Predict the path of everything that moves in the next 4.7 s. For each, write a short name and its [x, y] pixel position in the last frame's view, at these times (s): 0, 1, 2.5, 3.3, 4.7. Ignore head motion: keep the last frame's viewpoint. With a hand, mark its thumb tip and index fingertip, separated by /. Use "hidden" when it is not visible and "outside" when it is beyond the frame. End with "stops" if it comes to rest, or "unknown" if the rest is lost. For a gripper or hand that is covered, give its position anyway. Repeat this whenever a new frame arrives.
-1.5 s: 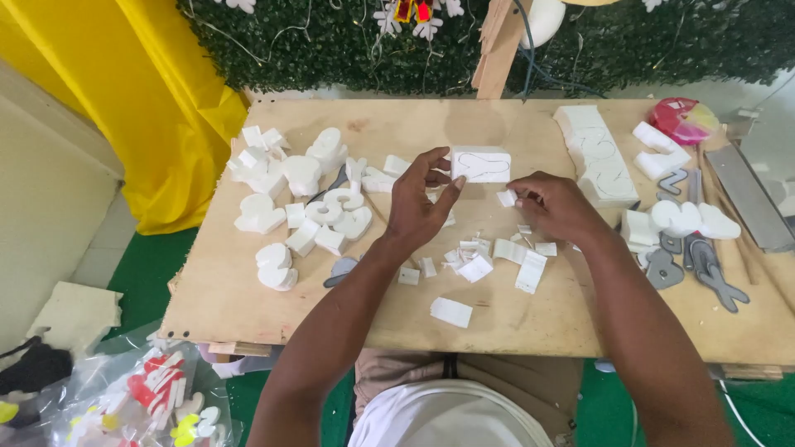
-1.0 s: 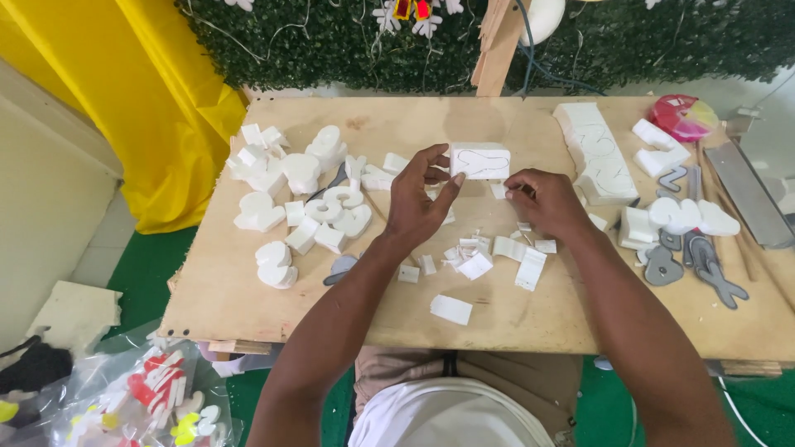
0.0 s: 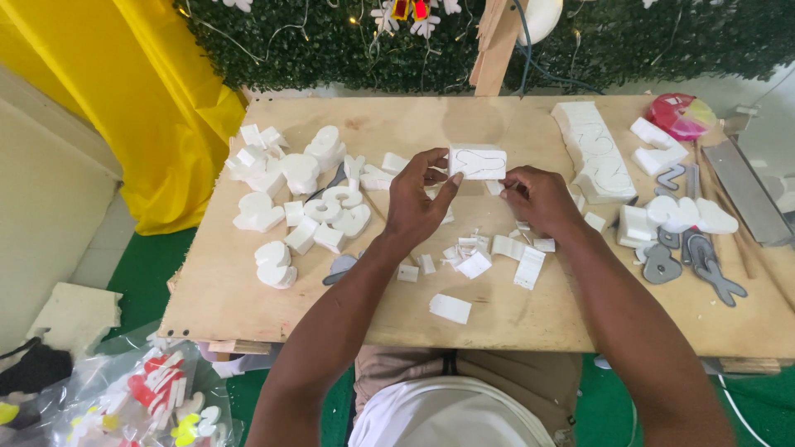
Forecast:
right hand: [508, 193]/[506, 185] [509, 191]/[504, 183] [504, 185]/[502, 177] [503, 185]/[498, 175] [498, 175]/[498, 170]

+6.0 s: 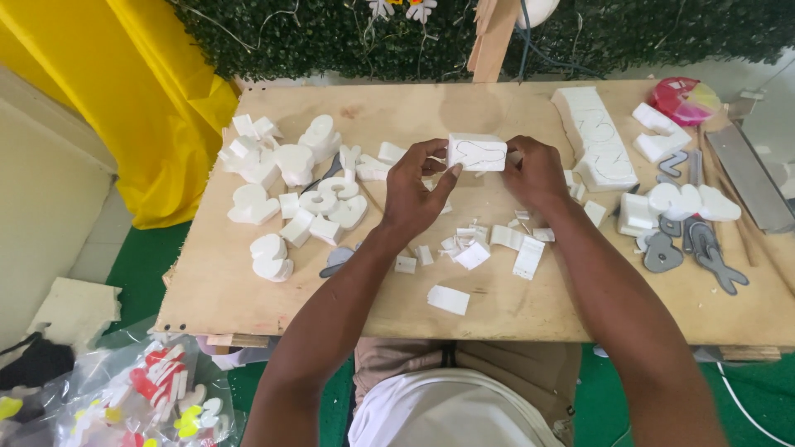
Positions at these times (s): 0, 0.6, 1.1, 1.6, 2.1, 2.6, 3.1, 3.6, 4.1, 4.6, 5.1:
white foam block with a drawn letter outline: [477, 153] [482, 162] [489, 175] [539, 158] [537, 160] [531, 170] [508, 165] [508, 170] [511, 161] [510, 174] [512, 179]
small white foam offcut: hidden [511, 192] [546, 206] [546, 206] [546, 206] [546, 206] [546, 206] hidden hidden hidden hidden
left hand: [457, 169]/[446, 144] [459, 175]/[450, 151] [464, 184]/[462, 164] [454, 183]/[458, 172] [476, 190]/[479, 176] [476, 207]/[465, 207] [478, 201]/[485, 175] [486, 202]/[491, 168] [485, 191]/[490, 158] [481, 199]/[490, 170] [478, 193]/[487, 168]
right hand: [508, 157]/[504, 151] [522, 193]/[509, 186] [520, 180]/[513, 157] [571, 155]/[551, 149] [571, 156]/[556, 152] [562, 163]/[550, 159] [540, 180]/[526, 156] [519, 207]/[512, 160] [521, 196]/[514, 150] [528, 200]/[524, 145] [529, 202]/[527, 152]

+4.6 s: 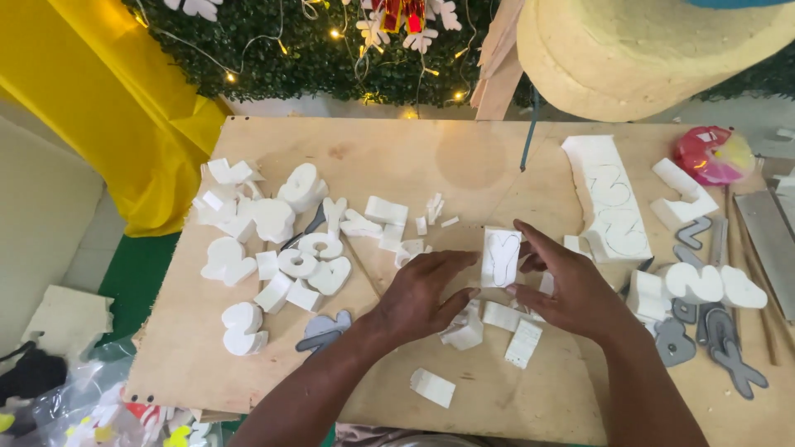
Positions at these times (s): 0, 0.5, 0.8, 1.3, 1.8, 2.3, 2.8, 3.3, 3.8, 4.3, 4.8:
white foam block with a drawn letter outline: [501, 257] [504, 258] [504, 258] [504, 252] [506, 251] [511, 246] [508, 241] [508, 238] stops
right hand: [518, 290]/[518, 224] [520, 288]/[522, 228] [526, 286]/[514, 231] [516, 275]/[516, 237] [522, 271]/[508, 241] [531, 258]/[512, 237] [529, 251]/[507, 230] [530, 247]/[509, 226] stops

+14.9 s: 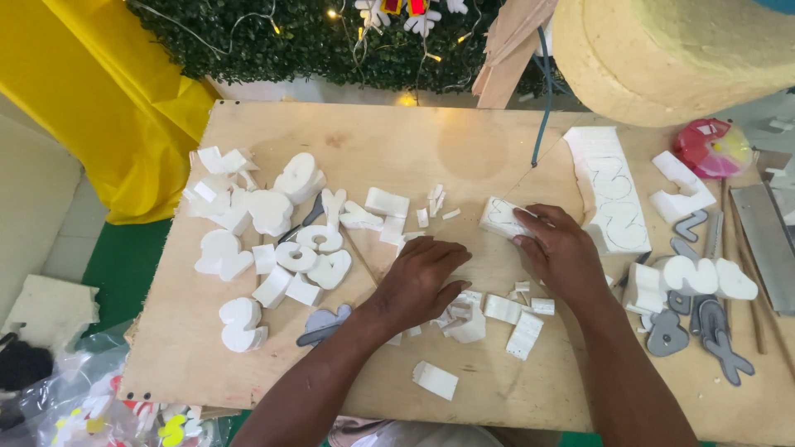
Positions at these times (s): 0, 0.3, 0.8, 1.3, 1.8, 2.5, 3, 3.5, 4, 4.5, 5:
right hand: [522, 235]/[512, 210] [523, 234]/[514, 210] [522, 232]/[516, 209] [523, 233]/[516, 210] [522, 233]/[516, 209] [519, 233]/[516, 209] [517, 230]/[516, 207] [514, 226]/[515, 204] [516, 224]/[514, 203] [520, 226]/[512, 204] [518, 216]/[505, 197]

